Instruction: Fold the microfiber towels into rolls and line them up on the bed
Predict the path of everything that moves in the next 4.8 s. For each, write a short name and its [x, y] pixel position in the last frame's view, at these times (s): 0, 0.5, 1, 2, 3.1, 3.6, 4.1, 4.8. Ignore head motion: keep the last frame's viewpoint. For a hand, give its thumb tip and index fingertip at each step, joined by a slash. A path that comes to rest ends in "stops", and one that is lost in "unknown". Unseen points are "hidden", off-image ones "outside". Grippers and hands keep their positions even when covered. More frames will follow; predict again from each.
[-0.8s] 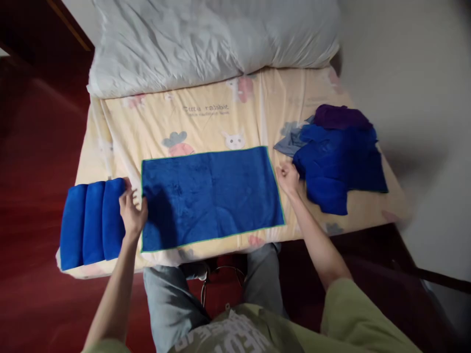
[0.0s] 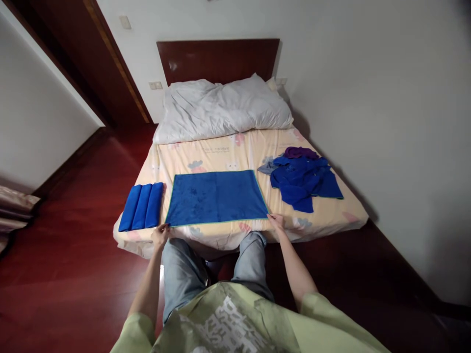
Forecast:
left hand: [167, 226]/[169, 226] [172, 223]/[172, 219] [192, 213]/[187, 205] [183, 215]/[181, 206] [182, 217]/[181, 210] [189, 183]/[183, 179] [195, 204]/[191, 194] [183, 262]/[178, 253]
right hand: [267, 214]/[268, 217] [261, 211]/[262, 206] [238, 204]/[242, 198] [192, 198]/[191, 192] [248, 191]/[254, 185] [249, 192]/[254, 185] [249, 191]/[254, 185] [223, 231]/[223, 229]

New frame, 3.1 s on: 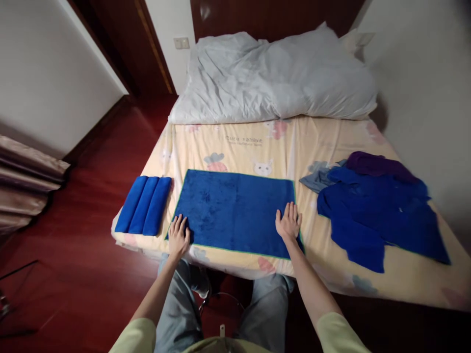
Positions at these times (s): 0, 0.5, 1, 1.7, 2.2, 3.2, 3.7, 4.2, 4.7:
left hand: [186, 230]/[186, 219] [201, 183]/[194, 175] [203, 218]/[201, 203] [179, 293]/[175, 276] [178, 294]/[175, 277] [184, 274]/[188, 266] [235, 177]/[238, 175] [241, 173]/[239, 174] [239, 167]/[240, 166]
right hand: [279, 211]/[289, 203] [280, 212]/[289, 203] [281, 211]/[288, 202] [235, 268]/[235, 261] [235, 252]/[229, 254] [231, 244]/[229, 241] [232, 245]/[229, 240] [231, 245]/[230, 241] [231, 248]/[231, 244]

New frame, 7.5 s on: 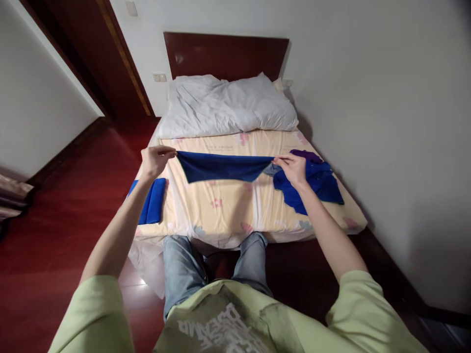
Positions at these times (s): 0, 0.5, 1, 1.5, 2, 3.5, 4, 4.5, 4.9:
blue microfiber towel with green trim: [223, 167] [220, 200] [220, 202] [221, 205] [220, 207] [220, 209] [221, 209] [220, 203] [219, 202]
left hand: [176, 154]/[174, 152] [188, 219]/[189, 220] [186, 223]/[184, 223] [188, 222]/[188, 221] [196, 190]/[199, 187] [193, 183]/[194, 185] [196, 187]/[194, 187] [197, 182]/[198, 179] [205, 197]/[203, 188]
right hand: [273, 160]/[275, 160] [251, 215]/[253, 218] [253, 220]/[256, 222] [253, 209]/[253, 207] [244, 185]/[240, 184] [245, 184]/[243, 185] [243, 186]/[243, 185] [240, 181]/[240, 176] [239, 194]/[241, 185]

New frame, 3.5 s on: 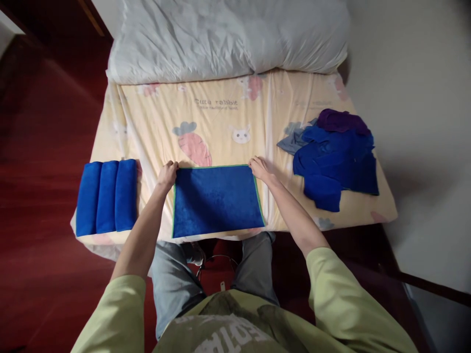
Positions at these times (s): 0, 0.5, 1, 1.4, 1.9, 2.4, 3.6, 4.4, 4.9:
left hand: [177, 167]/[179, 169] [181, 172]/[179, 171] [183, 166]/[183, 160] [195, 192]/[192, 177] [173, 246]/[173, 230] [174, 233]/[183, 220] [168, 232]/[170, 226] [171, 229]/[172, 227] [172, 228]/[173, 227]
right hand: [252, 166]/[248, 166] [248, 168]/[248, 166] [245, 163]/[245, 155] [243, 186]/[247, 172] [257, 223]/[254, 210] [259, 221]/[249, 213] [263, 222]/[261, 217] [259, 213]/[258, 212] [259, 212]/[258, 213]

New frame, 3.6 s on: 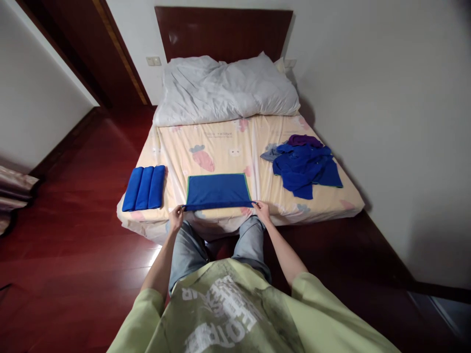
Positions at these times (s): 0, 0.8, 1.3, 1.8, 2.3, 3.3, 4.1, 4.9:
left hand: [184, 207]/[185, 207] [186, 209]/[186, 210] [186, 208]/[186, 210] [187, 208]/[187, 209] [187, 208]/[187, 206] [186, 218]/[193, 208] [182, 216]/[187, 209] [184, 204]/[184, 206]
right hand: [252, 203]/[251, 202] [251, 200]/[250, 201] [250, 200]/[250, 202] [250, 200]/[250, 202] [251, 200]/[250, 197] [251, 207]/[244, 201] [253, 214]/[246, 208] [250, 201]/[250, 206]

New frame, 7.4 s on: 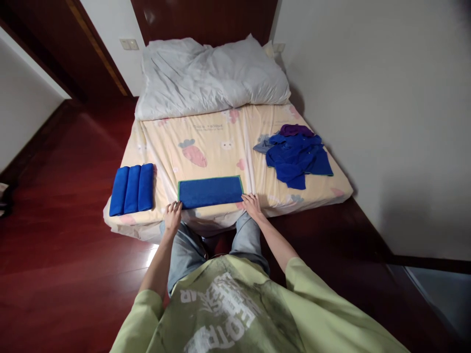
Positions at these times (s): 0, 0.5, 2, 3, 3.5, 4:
left hand: [179, 211]/[184, 203] [178, 210]/[179, 206] [178, 202]/[177, 201] [178, 211]/[182, 206] [178, 200]/[178, 202] [179, 197]/[176, 196]
right hand: [244, 202]/[238, 198] [247, 202]/[240, 198] [243, 194]/[241, 194] [247, 202]/[240, 197] [243, 193]/[246, 197] [241, 190]/[244, 194]

